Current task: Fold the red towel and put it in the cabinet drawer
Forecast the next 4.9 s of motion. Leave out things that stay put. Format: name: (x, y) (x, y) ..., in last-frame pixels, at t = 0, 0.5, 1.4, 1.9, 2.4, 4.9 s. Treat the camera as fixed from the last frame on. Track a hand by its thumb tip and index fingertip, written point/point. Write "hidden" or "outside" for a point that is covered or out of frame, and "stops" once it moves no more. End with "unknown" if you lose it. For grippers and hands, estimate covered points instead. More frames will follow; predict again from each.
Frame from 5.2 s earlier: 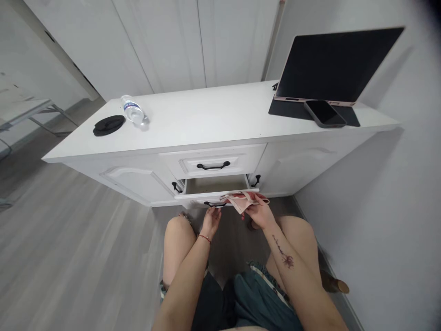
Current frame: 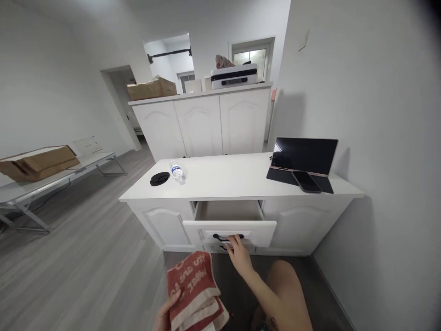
red and white towel: (195, 292) (178, 236) (225, 233) (214, 217) (228, 210) hidden
white drawer with black handle: (229, 234) (234, 259) (234, 262) (233, 260) stops
left hand: (185, 290)/(195, 280) (177, 237)/(177, 227) (234, 255)/(238, 247) (222, 234)/(217, 213) (230, 222)/(231, 208) unknown
right hand: (228, 245)/(226, 240) (230, 271)/(226, 266) (231, 275)/(226, 269) (231, 276)/(226, 269) (231, 276)/(226, 269) (231, 272)/(227, 267)

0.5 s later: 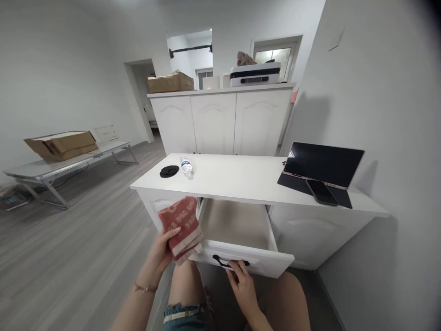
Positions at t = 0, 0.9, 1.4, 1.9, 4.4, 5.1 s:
red and white towel: (182, 228) (228, 232) (218, 214) (233, 209) hidden (200, 225)
white drawer with black handle: (234, 259) (234, 261) (233, 260) (230, 259) (232, 257) (231, 237)
left hand: (182, 229)/(182, 219) (235, 255)/(239, 248) (224, 232)/(221, 211) (233, 222)/(236, 208) unknown
right hand: (229, 270)/(226, 265) (230, 275)/(226, 268) (230, 275)/(226, 267) (230, 275)/(226, 267) (230, 271)/(226, 265) (230, 248)/(226, 244)

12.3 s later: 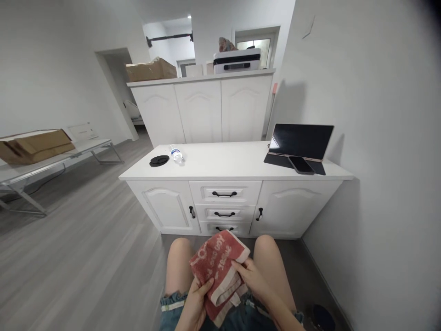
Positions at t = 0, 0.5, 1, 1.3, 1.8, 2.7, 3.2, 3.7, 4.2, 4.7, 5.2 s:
red and white towel: (220, 272) (221, 244) (213, 246) (218, 259) (211, 266) (207, 232) (205, 218) (215, 221) (216, 228) (216, 226) (241, 229)
white drawer with black handle: (225, 212) (225, 212) (225, 212) (225, 210) (225, 214) (223, 240) (227, 245) stops
left hand: (215, 276)/(209, 259) (210, 242)/(212, 235) (210, 246)/(204, 238) (217, 261)/(214, 253) (212, 269)/(212, 260) unknown
right hand: (232, 259)/(228, 255) (235, 230)/(231, 229) (233, 226)/(232, 227) (228, 219)/(224, 213) (227, 226)/(224, 219) (226, 251)/(225, 251) (227, 258)/(224, 256) stops

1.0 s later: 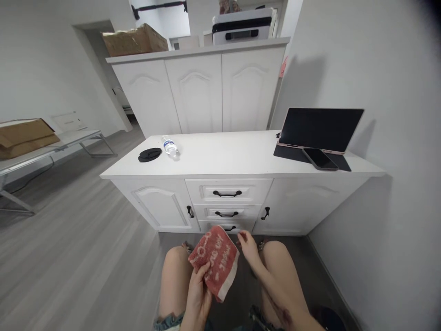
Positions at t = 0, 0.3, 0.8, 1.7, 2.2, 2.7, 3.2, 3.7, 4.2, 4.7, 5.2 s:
red and white towel: (215, 261) (222, 279) (212, 284) (207, 239) (204, 222) (216, 223) (217, 231) (217, 228) (245, 231) (236, 214) (214, 213)
white drawer with black handle: (227, 212) (227, 212) (227, 217) (226, 249) (230, 255) (231, 253) stops
left hand: (211, 263)/(204, 250) (220, 283)/(216, 269) (215, 290)/(213, 275) unknown
right hand: (238, 233)/(236, 232) (230, 221)/(226, 215) (230, 229)/(226, 221) (230, 260)/(228, 259) (231, 268)/(227, 264) (231, 267)/(226, 261) (232, 267)/(227, 260) (231, 266)/(227, 262) (231, 266)/(227, 263) (231, 266)/(227, 266) (233, 265)/(229, 266)

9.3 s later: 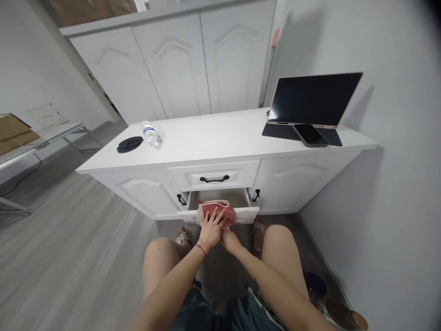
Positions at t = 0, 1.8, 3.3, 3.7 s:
red and white towel: (217, 213) (209, 228) (221, 220) (203, 222)
left hand: (223, 228)/(228, 218) (216, 229)/(212, 222) (209, 219)/(216, 213) (191, 222)/(196, 215)

